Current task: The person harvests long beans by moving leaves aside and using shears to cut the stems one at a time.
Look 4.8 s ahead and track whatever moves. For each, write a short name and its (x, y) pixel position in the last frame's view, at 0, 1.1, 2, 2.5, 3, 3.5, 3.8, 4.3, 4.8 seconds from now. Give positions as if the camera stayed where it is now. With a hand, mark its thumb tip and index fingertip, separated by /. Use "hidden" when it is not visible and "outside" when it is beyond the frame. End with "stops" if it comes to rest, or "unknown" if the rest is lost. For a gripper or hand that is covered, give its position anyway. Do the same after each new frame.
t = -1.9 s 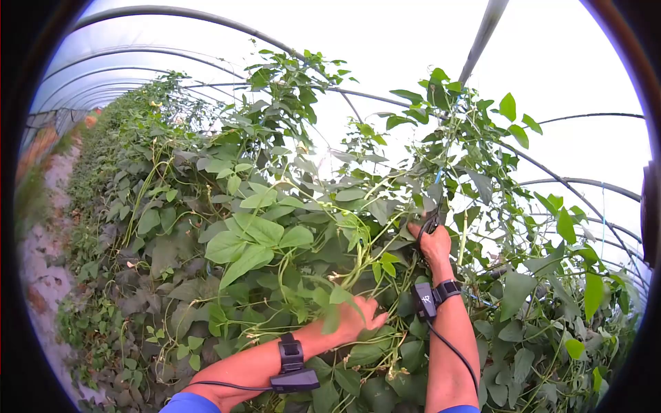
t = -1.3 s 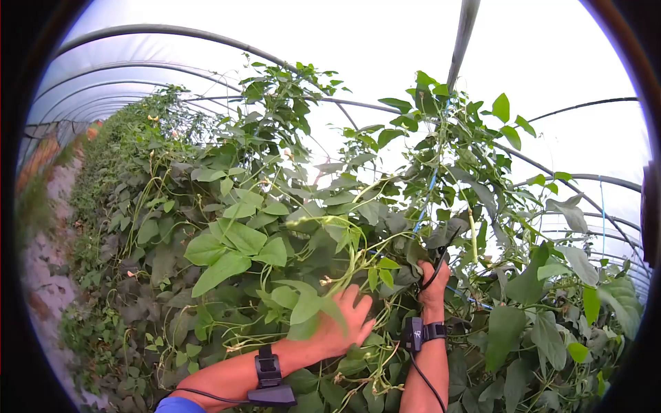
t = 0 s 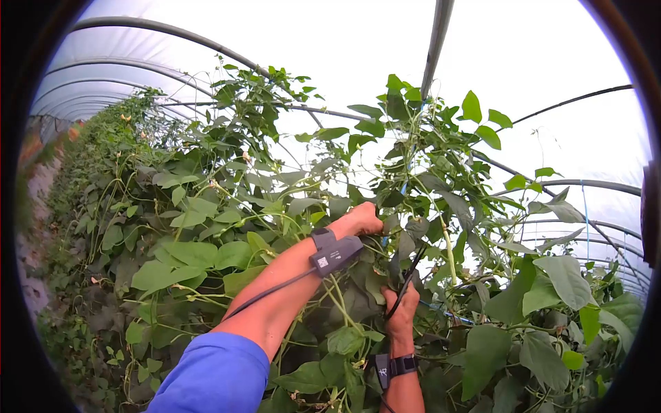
black shears: (408, 277) (371, 274) (453, 253) (413, 236) (409, 224) (405, 231) (404, 253) (404, 263) (403, 260)
tangled bean vine bunch with pod: (413, 181) (410, 174) (405, 181) (405, 171) (405, 173) (405, 173) (406, 175) (406, 179) (406, 164)
left hand: (381, 231)/(366, 214) (399, 224)/(396, 231) (378, 229)/(378, 237) (378, 233)/(379, 238) (389, 238)/(386, 242) (385, 258)/(378, 246) (383, 274)/(381, 263) (382, 283)/(376, 270) (399, 160)/(395, 155)
right hand: (385, 287)/(390, 277) (366, 288)/(376, 279) (425, 255)/(428, 248) (397, 245)/(402, 239) (395, 219)/(394, 224) (390, 232)/(387, 233) (395, 238)/(394, 238) (396, 246)/(395, 251) (391, 248)/(393, 253)

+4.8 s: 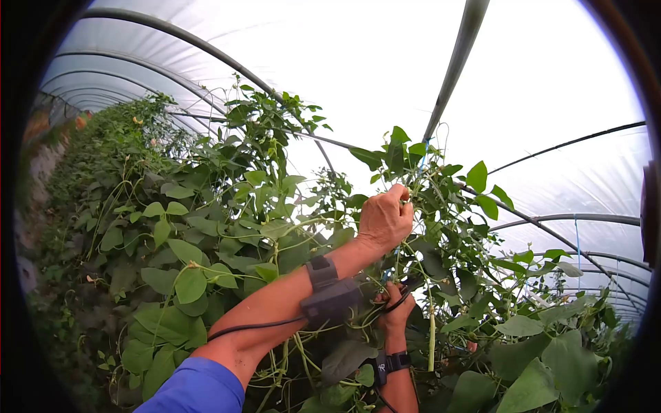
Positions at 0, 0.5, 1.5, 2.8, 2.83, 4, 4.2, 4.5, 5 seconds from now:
black shears: (401, 293) (400, 296) (397, 302) (406, 314) (406, 313) (465, 333) (484, 338) (501, 376) (407, 285)
tangled bean vine bunch with pod: (411, 206) (414, 203) (410, 207) (401, 213) (399, 213) (384, 235) stops
left hand: (406, 203)/(403, 198) (405, 219)/(391, 215) (401, 221)/(399, 229) (394, 238)/(395, 237) (393, 239)/(394, 237) (375, 265)/(381, 261) (376, 268)/(381, 265) (371, 279)/(375, 264) (373, 266)/(376, 265)
right hand: (390, 282)/(392, 287) (390, 286)/(388, 297) (384, 293)/(382, 294) (391, 305)/(390, 306) (391, 305)/(390, 306) outside (459, 375)/(460, 378) (495, 400)/(501, 393) (406, 289)/(405, 322)

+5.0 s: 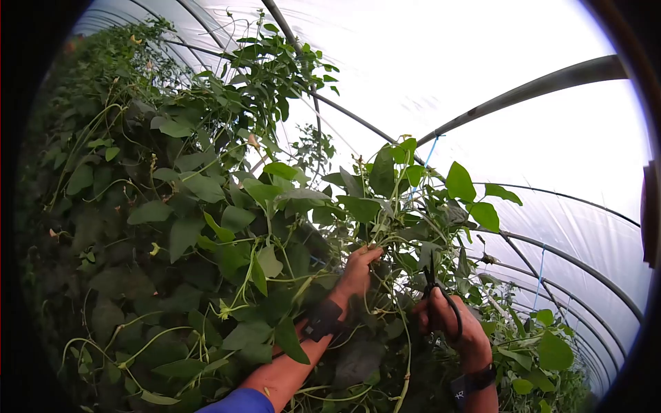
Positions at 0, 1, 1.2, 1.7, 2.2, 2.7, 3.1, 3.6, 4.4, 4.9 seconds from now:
black shears: (433, 284) (417, 287) (414, 278) (403, 274) (407, 291) (402, 294) (401, 282) (395, 265) (479, 273) (426, 286)
tangled bean vine bunch with pod: (393, 223) (386, 227) (386, 230) (388, 230) (373, 238) (368, 243) (369, 242) (368, 244) (368, 253) (368, 254)
left hand: (378, 251)/(380, 250) (378, 260)/(379, 255) (380, 263)/(383, 259) (378, 265)/(382, 258) (352, 260)/(352, 271) (346, 259)/(348, 272) (351, 265)/(353, 277) (358, 274)/(357, 281) (347, 276)/(350, 284) (348, 275)/(353, 282)
right hand: (436, 289)/(421, 316) (404, 281)/(406, 300) (405, 273)/(401, 295) (390, 261)/(389, 276) (395, 278)/(395, 301) (396, 282)/(392, 300) (390, 267)/(392, 293) (389, 250)/(390, 281) (458, 263)/(461, 264) (421, 285)/(430, 285)

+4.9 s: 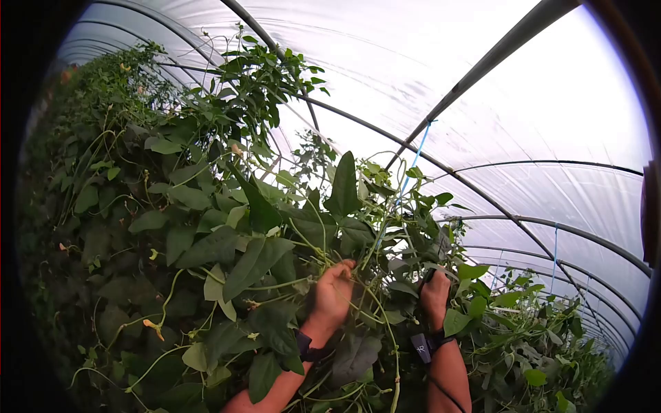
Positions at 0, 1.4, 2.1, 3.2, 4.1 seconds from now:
black shears: (428, 277) (428, 298) (425, 309) (418, 321) (434, 390)
tangled bean vine bunch with pod: (356, 246) (402, 224) (397, 228) (400, 242) (366, 269)
left hand: (337, 269)/(344, 276) (420, 211)/(420, 178) (407, 210)/(420, 196) (405, 237)/(406, 226) (375, 291)/(378, 264)
right hand: (422, 275)/(432, 275) (422, 295)/(428, 298) (420, 307)/(427, 309) (414, 320)/(421, 321) (409, 380)/(433, 364)

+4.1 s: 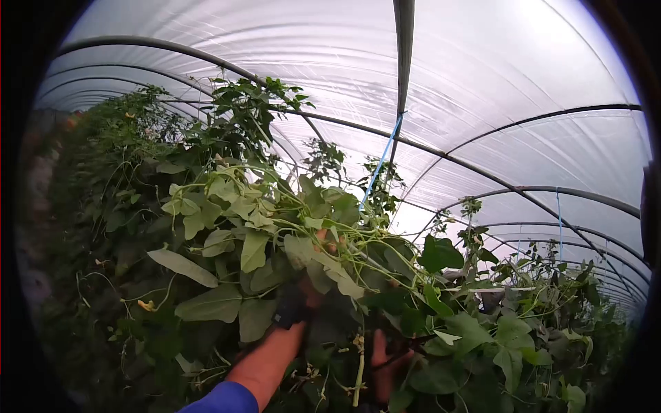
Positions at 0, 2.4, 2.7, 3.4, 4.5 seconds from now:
black shears: (401, 351) hidden (373, 411) outside outside
tangled bean vine bunch with pod: (315, 237) (289, 291) stops
thin bean vine shoot: hidden (346, 370) (346, 370) (345, 369) (321, 371)

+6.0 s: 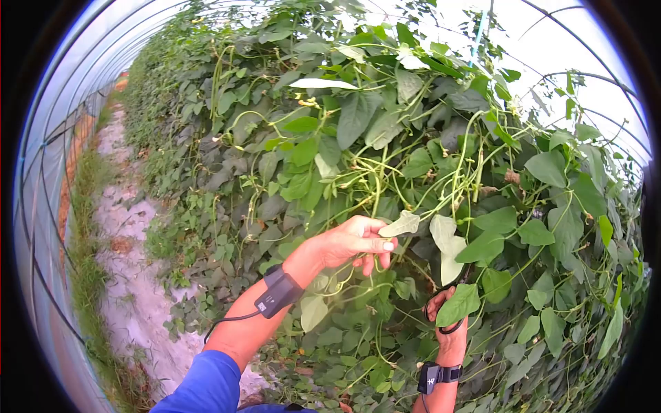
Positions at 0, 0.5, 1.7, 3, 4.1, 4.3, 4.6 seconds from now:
black shears: (454, 299) (398, 293) (346, 313) (315, 267) (317, 313) (320, 340) (329, 348)
thin bean vine shoot: (418, 219) (371, 232) (379, 259) hidden hidden hidden hidden
thin bean vine shoot: hidden hidden hidden (260, 153) (284, 239) hidden hidden
left hand: (393, 247)/(394, 246) (310, 281)/(309, 277) (309, 324)/(308, 330) (256, 167)/(263, 164) (286, 292)/(278, 279) (325, 241)/(316, 215) (339, 199)/(341, 169)
right hand: (455, 287)/(440, 300) (386, 296)/(377, 311) (334, 313)/(337, 328) (298, 269)/(309, 281) (308, 314)/(311, 329) (311, 336)/(312, 349) (322, 343)/(323, 361)

